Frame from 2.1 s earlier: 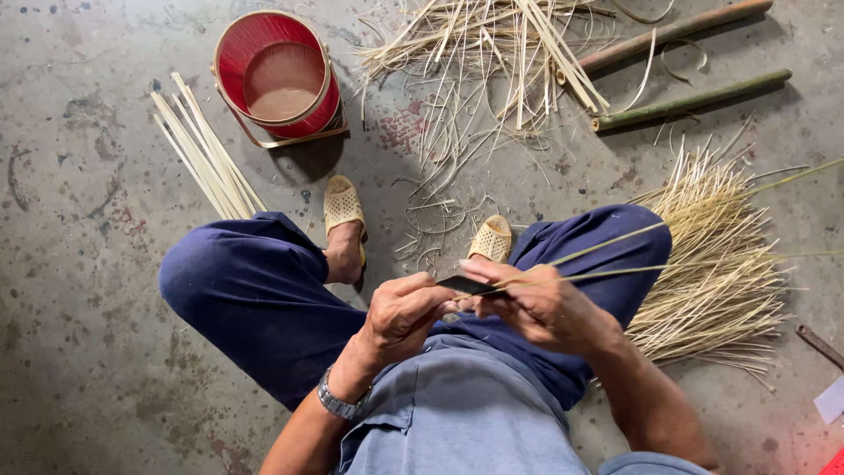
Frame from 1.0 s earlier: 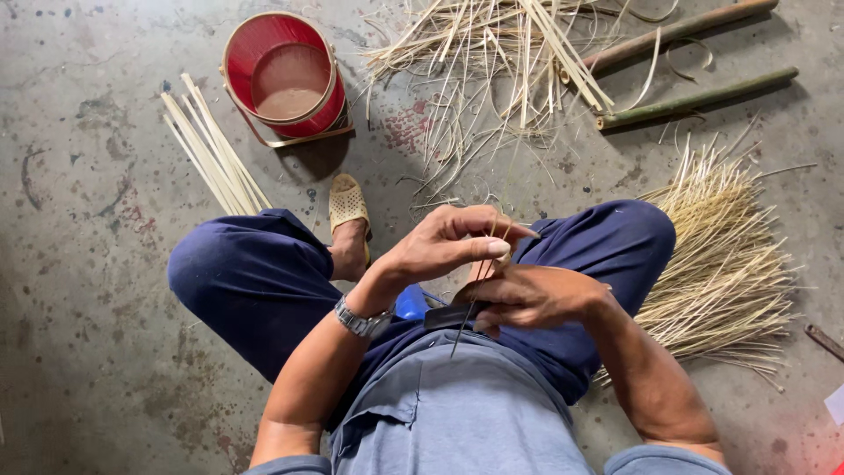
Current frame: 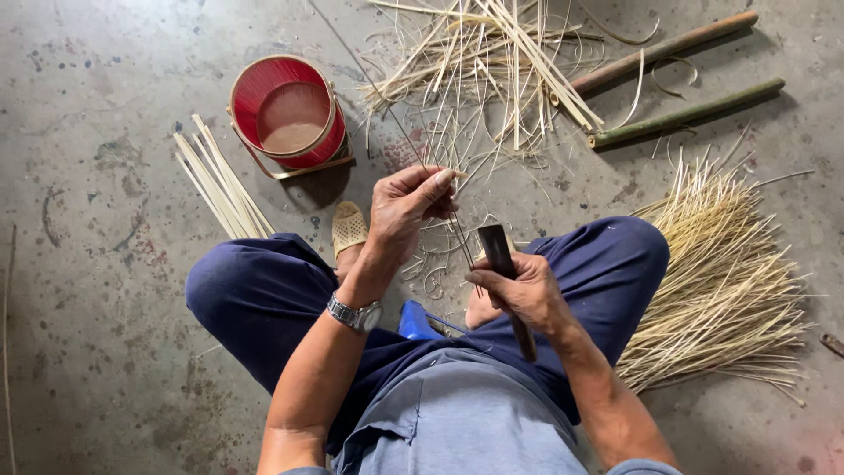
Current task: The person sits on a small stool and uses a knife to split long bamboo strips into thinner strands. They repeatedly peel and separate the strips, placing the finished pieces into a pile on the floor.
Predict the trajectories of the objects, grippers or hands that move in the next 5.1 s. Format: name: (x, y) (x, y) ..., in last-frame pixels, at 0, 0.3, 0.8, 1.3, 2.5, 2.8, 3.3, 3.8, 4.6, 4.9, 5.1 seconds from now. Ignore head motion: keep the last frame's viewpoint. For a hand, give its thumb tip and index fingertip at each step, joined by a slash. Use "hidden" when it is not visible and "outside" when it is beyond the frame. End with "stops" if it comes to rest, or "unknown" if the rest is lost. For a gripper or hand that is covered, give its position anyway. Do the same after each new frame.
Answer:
knife with wooden handle: (506, 284) (503, 290) (520, 297) (687, 303) (569, 265) (473, 298) (499, 311) (487, 298) (489, 301) (512, 288) (519, 283)
pair of thin bamboo strands: (402, 132) (405, 127) (454, 123) hidden hidden hidden hidden hidden hidden hidden hidden
long flat bamboo strip: (233, 174) (233, 174) (233, 174) (233, 174) (233, 174) (233, 174) (233, 174) (231, 222) (240, 218) (211, 208) (175, 142)
left hand: (441, 177)/(454, 177) (449, 182)/(460, 183) (460, 185)/(476, 183) (412, 199)/(419, 192) (281, 284)/(290, 268) (319, 302)/(309, 298) (295, 294)/(283, 299) (307, 306)/(295, 308) (319, 289)/(322, 285) (291, 276)/(296, 267) (285, 272)/(291, 259)
right hand: (473, 273)/(469, 268) (474, 284)/(470, 285) (489, 285)/(485, 281) (679, 266)/(683, 271) (586, 213)/(560, 205) (459, 268)/(446, 259) (473, 284)/(463, 283) (458, 276)/(449, 279) (464, 285)/(455, 284) (490, 274)/(479, 265) (491, 253)/(479, 246)

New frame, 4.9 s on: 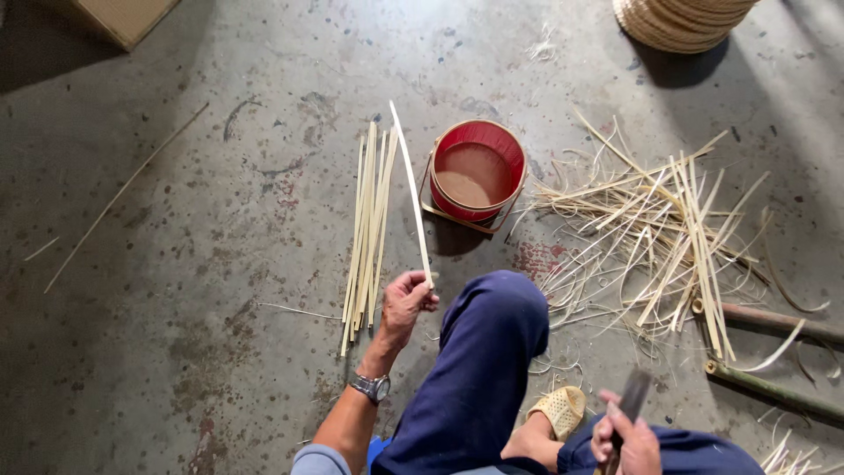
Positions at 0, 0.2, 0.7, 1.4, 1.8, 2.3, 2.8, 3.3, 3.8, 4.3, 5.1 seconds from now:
knife with wooden handle: (624, 420) (660, 426) (623, 363) (602, 438) (623, 467) (651, 466) outside outside outside outside outside
long flat bamboo strip: (414, 194) (477, 157) (775, 255) (593, 279) (602, 299) (649, 270) (709, 307) (828, 380) outside outside (786, 364)
left hand: (427, 281)/(432, 276) (456, 283)/(463, 275) (560, 369)/(569, 357) (451, 41)/(464, 35) (453, 44)/(450, 36) (466, 2)/outside (531, 74)/(522, 70) outside/(816, 468) (743, 459)/(780, 451) (746, 463)/(791, 445) outside/(780, 463)
right hand: (610, 393)/(596, 375) (647, 382)/(629, 366) (583, 334)/(580, 322) (572, 451)/(566, 453) (593, 468)/(591, 470) (625, 451)/(616, 461) outside outside outside/(779, 469) outside outside

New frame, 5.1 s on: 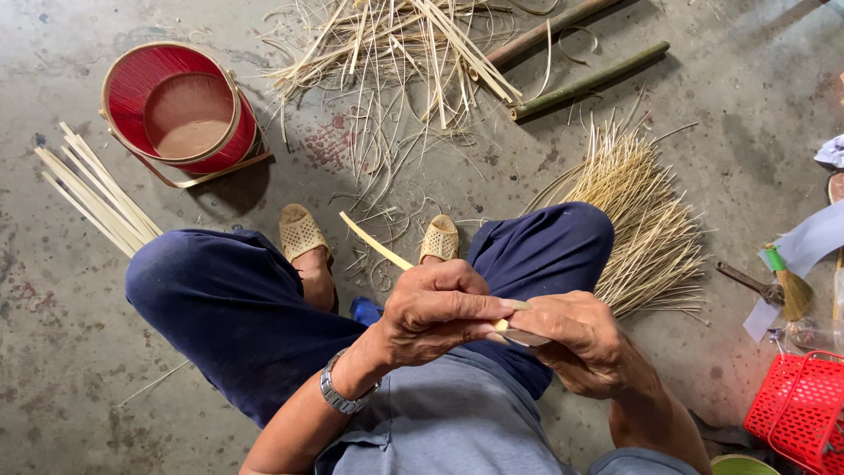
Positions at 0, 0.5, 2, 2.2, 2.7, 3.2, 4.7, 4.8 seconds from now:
knife with wooden handle: (530, 338) (535, 353) (544, 318) (506, 315) (557, 299) (511, 295) (511, 285) (525, 280)
long flat bamboo strip: (411, 269) (416, 265) (434, 299) (457, 305) (480, 297) (532, 294) (588, 281) (594, 275)
left hand: (497, 339)/(509, 304) (496, 348)/(511, 318) (478, 320)/(486, 287) (494, 329)/(507, 298) (453, 302)/(455, 276) (493, 309)/(501, 273) (452, 302)/(452, 258) (434, 301)/(442, 266)
right hand: (518, 349)/(514, 324) (525, 351)/(518, 326) (535, 325)/(531, 309) (515, 338)/(506, 322) (561, 315)/(544, 290) (515, 315)/(509, 306) (515, 301)/(496, 281) (524, 298)/(511, 280)

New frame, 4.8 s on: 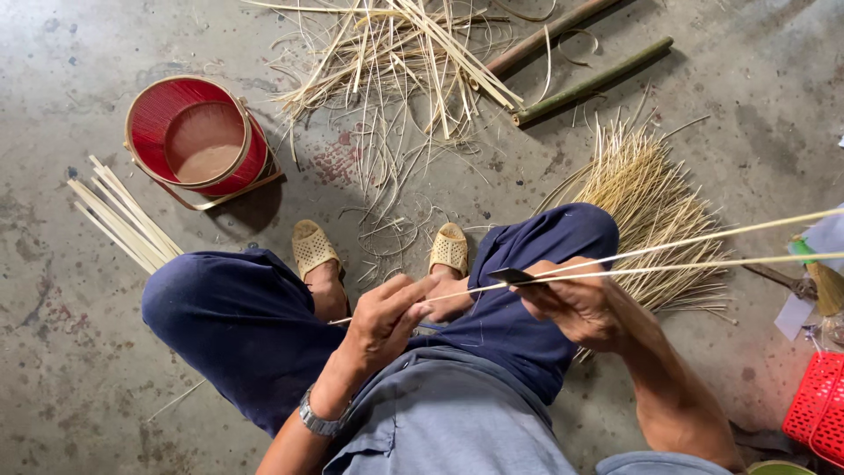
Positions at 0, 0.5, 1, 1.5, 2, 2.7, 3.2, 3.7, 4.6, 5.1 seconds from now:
knife with wooden handle: (518, 278) (508, 278) (480, 281) (485, 280) (473, 280) (456, 283) (443, 278) (436, 276) (473, 269) (470, 265)
long flat bamboo strip: (587, 270) (587, 261) (586, 255) (604, 249) (606, 240) (603, 238) (601, 218) (594, 196) (434, 153) (438, 140)
left hand: (432, 304)/(437, 269) (432, 306)/(436, 290) (453, 313)/(455, 271) (428, 304)/(431, 288) (437, 310)/(437, 284) (425, 302)/(431, 291) (431, 295)/(434, 289) (434, 294)/(437, 288) (439, 276)/(441, 270) (414, 266)/(419, 263)
right hand: (519, 296)/(503, 279) (516, 301)/(500, 289) (494, 301)/(476, 290) (496, 297)/(480, 293) (495, 296)/(471, 287) (478, 299)/(469, 305) (463, 299)/(449, 299) (449, 296)/(434, 303) (440, 240)/(440, 230) (443, 233)/(444, 232)

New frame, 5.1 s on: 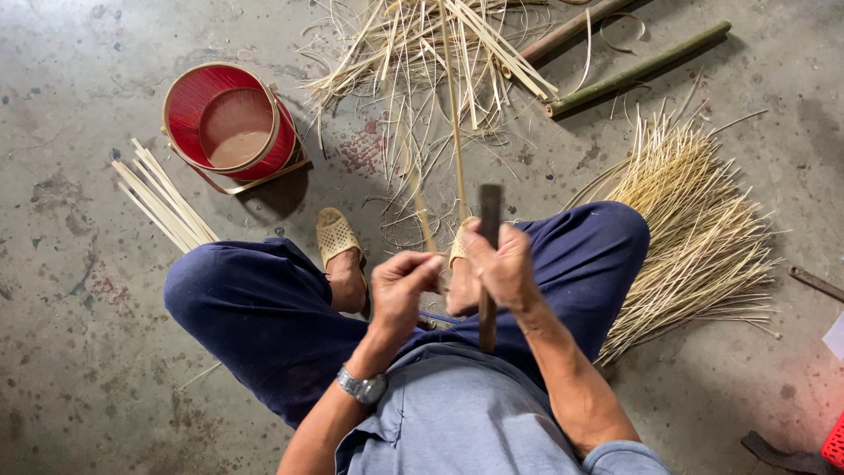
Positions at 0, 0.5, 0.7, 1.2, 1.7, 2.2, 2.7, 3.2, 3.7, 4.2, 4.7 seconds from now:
knife with wooden handle: (488, 264) (501, 275) (453, 280) (526, 268) (553, 267) (545, 309) (519, 331) (519, 330) (519, 339) (518, 340) (521, 361)
long flat bamboo strip: (456, 139) (449, 178) (437, 184) (392, 207) (391, 267) (415, 274) (413, 273) (411, 273) (406, 277) (405, 278) (400, 272)
thin split bamboo strip: (419, 198) (349, 172) stops
left hand: (434, 264)/(439, 261) (383, 218)/(382, 212) (193, 112)/(245, 98) (393, 202)/(395, 199) (449, 271)/(460, 239) (485, 308)/(494, 284) (490, 333)/(491, 305) (489, 330)/(488, 304) (494, 336)/(493, 311) (493, 335)/(493, 310) (488, 347)/(487, 321)
right hand: (461, 231)/(462, 230) (468, 251)/(468, 256) (439, 286)/(440, 279) (500, 247)/(487, 234) (519, 252)/(513, 251) (537, 317)/(522, 299) (510, 343)/(500, 327) (508, 340)/(499, 324) (518, 348)/(510, 330) (518, 353)/(506, 328) (517, 366)/(503, 333)

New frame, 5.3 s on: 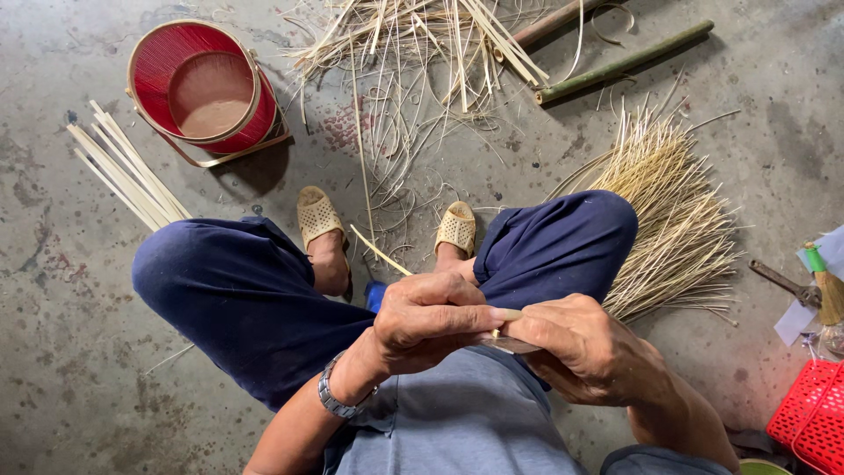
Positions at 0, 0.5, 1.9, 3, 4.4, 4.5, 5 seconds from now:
knife with wooden handle: (520, 344) (519, 343) (520, 351) (504, 332) (535, 287) (541, 283) (513, 294)
long flat bamboo strip: (414, 277) (414, 277) (405, 272) (401, 281) (469, 289) (476, 285) (485, 296)
left hand: (494, 340)/(500, 315) (494, 334)/(500, 313) (494, 344)/(497, 320) (485, 329)/(486, 309) (473, 299)/(475, 276) (470, 298)/(471, 276) (480, 303)/(480, 289)
right hand: (514, 349)/(506, 335) (512, 347)/(508, 332) (512, 362)/(502, 336) (509, 342)/(496, 317) (541, 314)/(528, 293) (544, 307)/(538, 290) (524, 312)/(516, 291)

